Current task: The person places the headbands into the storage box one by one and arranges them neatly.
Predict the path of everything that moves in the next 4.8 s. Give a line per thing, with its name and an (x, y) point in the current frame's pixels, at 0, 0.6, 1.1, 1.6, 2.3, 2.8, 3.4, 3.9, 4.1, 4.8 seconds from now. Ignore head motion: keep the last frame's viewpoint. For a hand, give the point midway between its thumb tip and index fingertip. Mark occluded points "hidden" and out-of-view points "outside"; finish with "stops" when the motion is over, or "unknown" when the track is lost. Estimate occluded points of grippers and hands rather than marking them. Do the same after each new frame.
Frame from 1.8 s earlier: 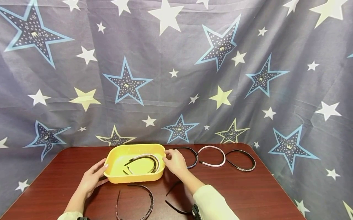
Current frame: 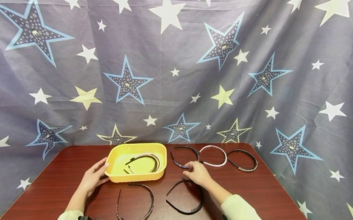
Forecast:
black toothed headband: (200, 207) (200, 207) (200, 207) (198, 207) (198, 207) (198, 207) (200, 198) (200, 190) (199, 187) (197, 182)
right hand: (181, 169) (187, 176) (193, 182) (193, 186) (193, 187) (194, 185) (197, 176) (199, 169) (198, 167) (196, 163)

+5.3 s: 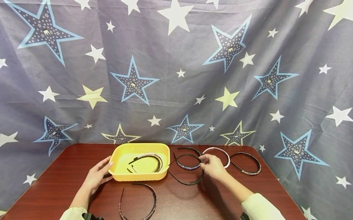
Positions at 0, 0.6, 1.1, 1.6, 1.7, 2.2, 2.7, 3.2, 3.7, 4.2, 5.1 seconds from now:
black toothed headband: (201, 179) (197, 175) (193, 172) (189, 171) (187, 171) (181, 171) (176, 170) (170, 168) (166, 165) (163, 165) (160, 166)
right hand: (196, 161) (193, 158) (189, 155) (184, 155) (183, 154) (178, 153) (173, 153) (168, 151) (164, 150) (162, 150) (159, 152)

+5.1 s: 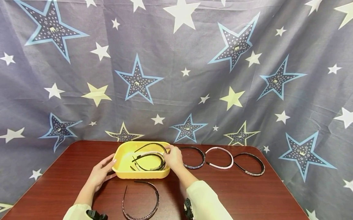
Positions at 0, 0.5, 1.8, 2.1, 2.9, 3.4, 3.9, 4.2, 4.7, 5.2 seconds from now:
right hand: (162, 150) (161, 151) (162, 152) (161, 152) (161, 152) (163, 152) (168, 155) (169, 159) (169, 166) (168, 172)

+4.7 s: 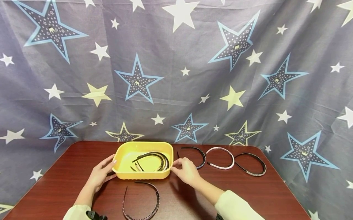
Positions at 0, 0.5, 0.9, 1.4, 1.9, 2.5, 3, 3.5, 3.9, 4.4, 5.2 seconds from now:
black headband with pink beads: (158, 205) (158, 205) (158, 205) (158, 205) (158, 205) (158, 205) (159, 208) (163, 209) (169, 209) (178, 208) (194, 199)
right hand: (169, 166) (168, 173) (163, 179) (157, 187) (154, 192) (151, 192) (152, 191) (154, 189) (158, 188) (166, 185) (180, 174)

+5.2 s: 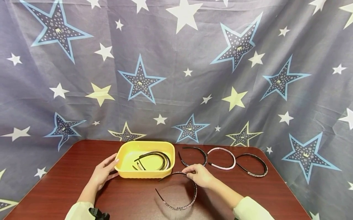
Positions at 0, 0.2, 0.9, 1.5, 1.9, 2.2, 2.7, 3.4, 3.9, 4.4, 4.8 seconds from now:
black headband with pink beads: (195, 199) (197, 196) (202, 189) (204, 183) (204, 181) (204, 181) (204, 181) (202, 178) (199, 175) (197, 174) (193, 172)
right hand: (181, 173) (183, 171) (189, 165) (191, 159) (191, 158) (191, 158) (190, 157) (188, 154) (185, 153) (183, 152) (181, 149)

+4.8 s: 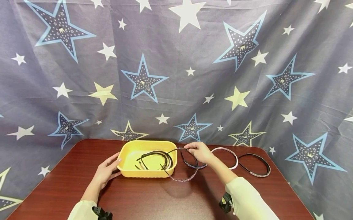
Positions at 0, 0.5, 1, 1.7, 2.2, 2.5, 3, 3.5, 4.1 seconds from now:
black headband with pink beads: (196, 172) (191, 167) (186, 163) (179, 159) (176, 161) (175, 162) (173, 163) stops
right hand: (183, 149) (179, 145) (177, 141) (172, 137) (168, 140) (166, 142) (164, 144) (165, 146) (166, 150)

